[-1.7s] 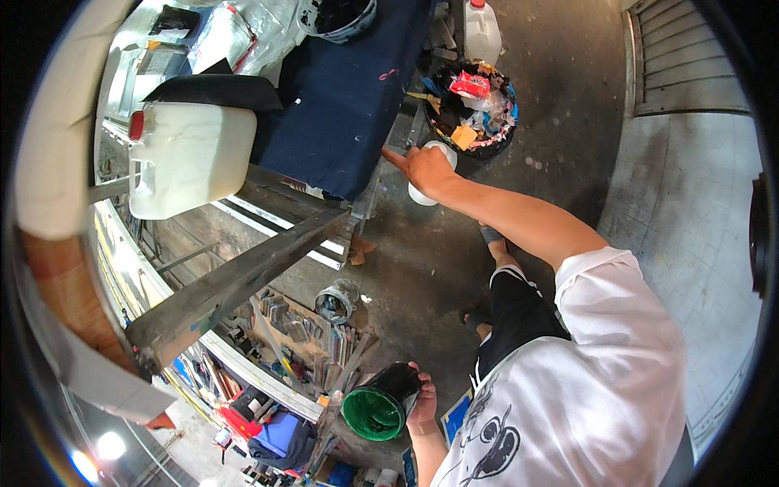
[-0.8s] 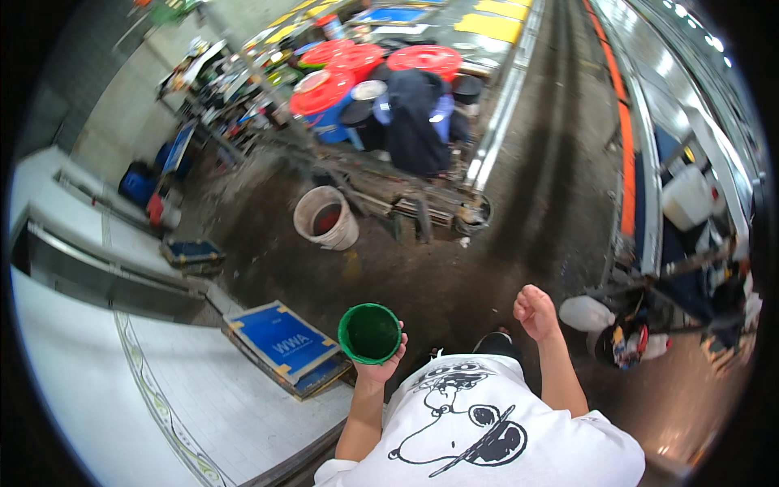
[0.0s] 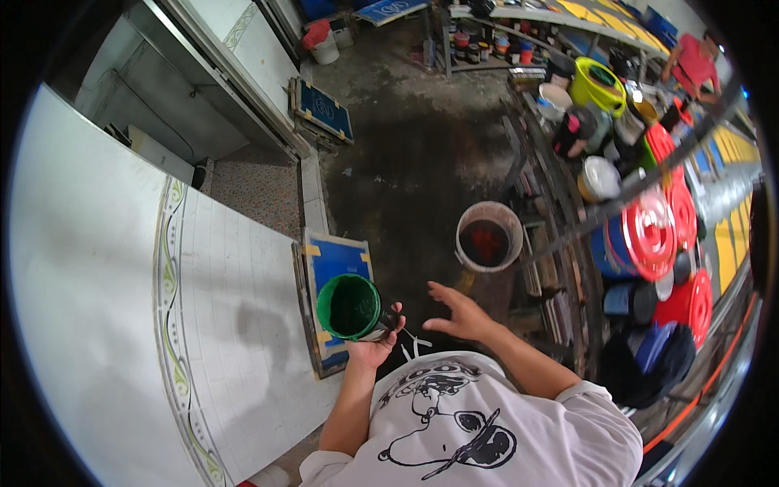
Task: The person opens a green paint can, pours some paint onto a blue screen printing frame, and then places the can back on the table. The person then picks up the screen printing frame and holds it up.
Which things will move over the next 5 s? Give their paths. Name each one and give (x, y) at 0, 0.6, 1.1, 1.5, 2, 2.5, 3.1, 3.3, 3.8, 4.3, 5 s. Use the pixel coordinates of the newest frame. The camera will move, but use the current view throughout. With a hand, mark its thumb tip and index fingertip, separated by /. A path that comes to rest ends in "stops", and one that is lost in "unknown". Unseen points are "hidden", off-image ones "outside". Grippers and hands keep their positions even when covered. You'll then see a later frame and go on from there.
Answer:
black can of green paint: (355, 308) (367, 124) (392, 46) (395, 15) (393, 8) (394, 10) (394, 13) (392, 12) (391, 12) (390, 13) (381, 9)
left hand: (351, 311)/(385, 299) (363, 124)/(377, 119) (310, 171)/(313, 183) (340, 143)/(346, 150) (320, 62)/(324, 68) (330, 91)/(331, 97) (334, 63)/(337, 70) (330, 81)/(333, 88) (333, 69)/(335, 77) (330, 83)/(332, 90) (330, 71)/(333, 78)
right hand: (428, 328)/(434, 283) (365, 142)/(377, 95) (391, 57)/(404, 38) (397, 23)/(404, 7) (394, 11)/(400, 1) (398, 10)/(399, 5) (400, 9)/(397, 9) (398, 7)/(396, 10) (397, 7)/(394, 10) (397, 8)/(393, 11) (387, 5)/(384, 6)

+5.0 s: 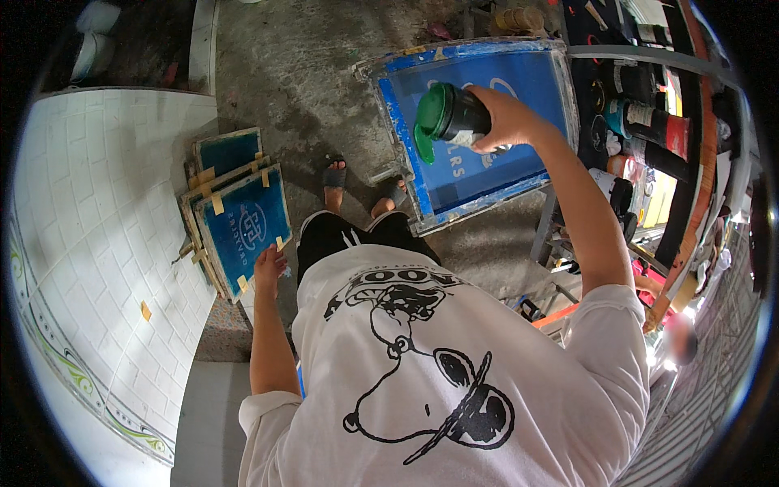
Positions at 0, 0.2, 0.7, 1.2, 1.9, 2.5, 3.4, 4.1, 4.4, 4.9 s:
black can of green paint: (453, 116) (450, 98) (464, 163) (472, 202) (469, 159) (474, 193) (478, 213) (486, 214) (485, 221) (476, 216)
left hand: (272, 244)/(277, 247) (272, 258)/(277, 263) (274, 244)/(278, 248) (273, 249)/(277, 253) (275, 254)/(279, 259) (276, 247)/(280, 250) (276, 232)/(276, 234) (274, 229)/(276, 234) (315, 224)/(313, 229) (444, 270)/(436, 217)
right hand: (480, 148)/(466, 94) (476, 133)/(465, 77) (487, 197)/(476, 141) (495, 234)/(487, 176) (491, 194)/(487, 134) (473, 227)/(500, 179) (473, 240)/(515, 206) (469, 245)/(511, 209) (464, 258)/(497, 213) (443, 247)/(489, 219)

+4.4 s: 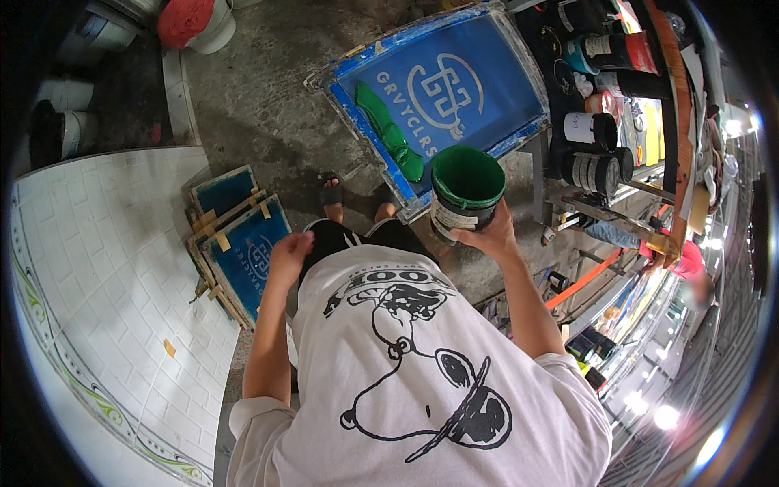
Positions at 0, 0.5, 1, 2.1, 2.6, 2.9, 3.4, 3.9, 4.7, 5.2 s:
black can of green paint: (466, 190) (455, 187) (404, 178) (387, 167) (378, 155) (351, 130) (266, 151) (258, 167) (254, 175) (253, 195)
left hand: (310, 235)/(311, 242) (433, 246)/(414, 197) (429, 231)/(393, 177) (369, 200)/(377, 132) (365, 191)/(362, 124) (358, 174)/(335, 116) (290, 182)/(245, 145) (283, 204)/(237, 157) (281, 213)/(247, 169) (285, 237)/(241, 180)
right hand: (454, 231)/(477, 179) (429, 224)/(470, 187) (413, 242)/(438, 195) (437, 177)/(428, 139) (439, 185)/(424, 160) (415, 196)/(417, 171) (375, 190)/(400, 169) (390, 198)/(409, 175) (386, 210)/(404, 180) (406, 219)/(414, 179)

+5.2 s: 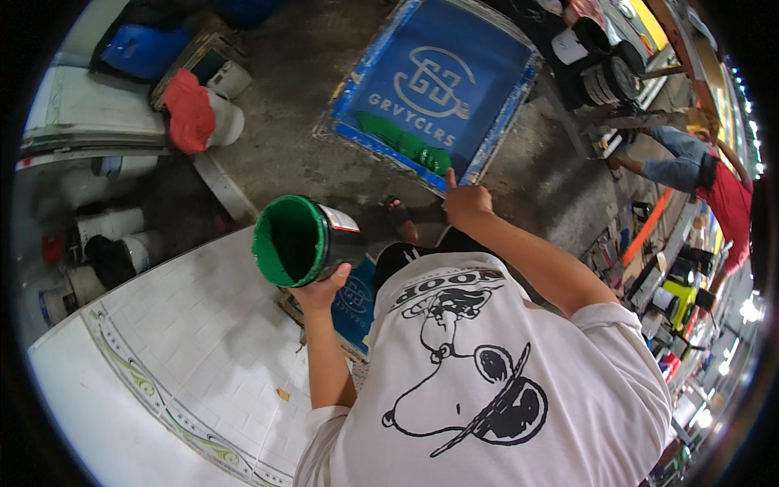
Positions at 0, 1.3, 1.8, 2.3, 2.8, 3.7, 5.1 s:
black can of green paint: (307, 242) (650, 280) (697, 308) (715, 294) (703, 258) (685, 184) (725, 243)
left hand: (345, 267)/(293, 235) (629, 285)/(630, 250) (679, 308)/(690, 291) (703, 298)/(711, 283) (688, 257)/(692, 240) (670, 199)/(667, 170) (712, 236)/(713, 215)
right hand: (458, 212)/(450, 173) (600, 333)/(597, 324) (593, 346)/(591, 340) (589, 350)/(583, 348) (622, 330)/(620, 331) (653, 283)/(655, 277) (676, 306)/(679, 305)

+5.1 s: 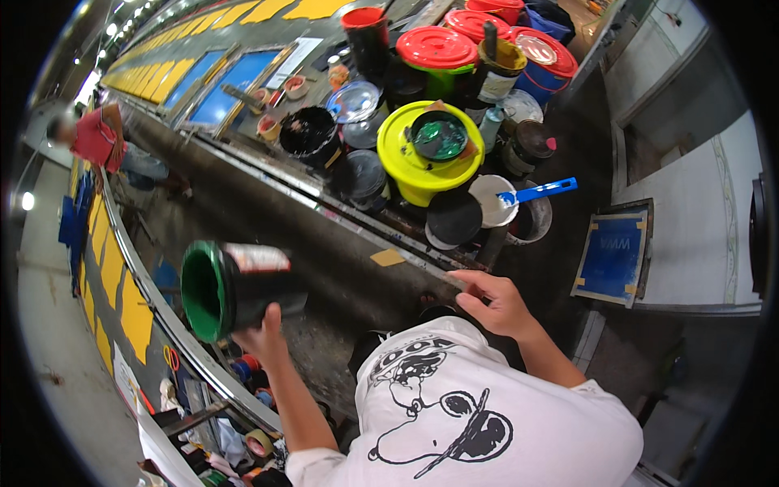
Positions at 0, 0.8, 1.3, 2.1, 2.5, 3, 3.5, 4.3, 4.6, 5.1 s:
black can of green paint: (241, 290) (436, 21) (434, 17) (439, 16) (429, 13) (444, 16) stops
left hand: (271, 305)/(237, 287) (457, 39)/(425, 24) (456, 42)/(417, 17) (461, 36)/(420, 20) (442, 39)/(412, 26) (416, 58)/(405, 42) (284, 308)/(284, 302) (287, 245)/(294, 247) (258, 236)/(266, 237) (203, 294)/(210, 296)
right hand: (461, 300)/(453, 276) (501, 341)/(511, 326) (492, 331)/(502, 321) (507, 339)/(515, 331) (502, 298)/(511, 283) (487, 263)/(482, 236) (489, 270)/(482, 250) (487, 283)/(493, 284) (305, 229)/(307, 234) (177, 127)/(174, 116)

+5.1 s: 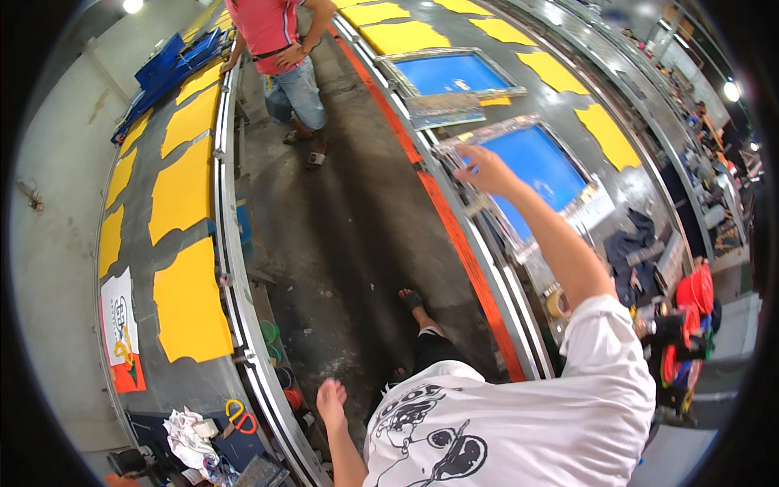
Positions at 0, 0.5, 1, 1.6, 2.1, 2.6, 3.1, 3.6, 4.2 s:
flat printing squeegee: (444, 111) (451, 126) (354, 132) outside outside hidden hidden hidden hidden
left hand: (330, 382)/(331, 380) (392, 443)/(401, 447) (394, 416)/(394, 420) outside outside unknown
right hand: (457, 173)/(457, 146) (462, 131)/(450, 102) (371, 125)/(364, 116) outside outside outside unknown

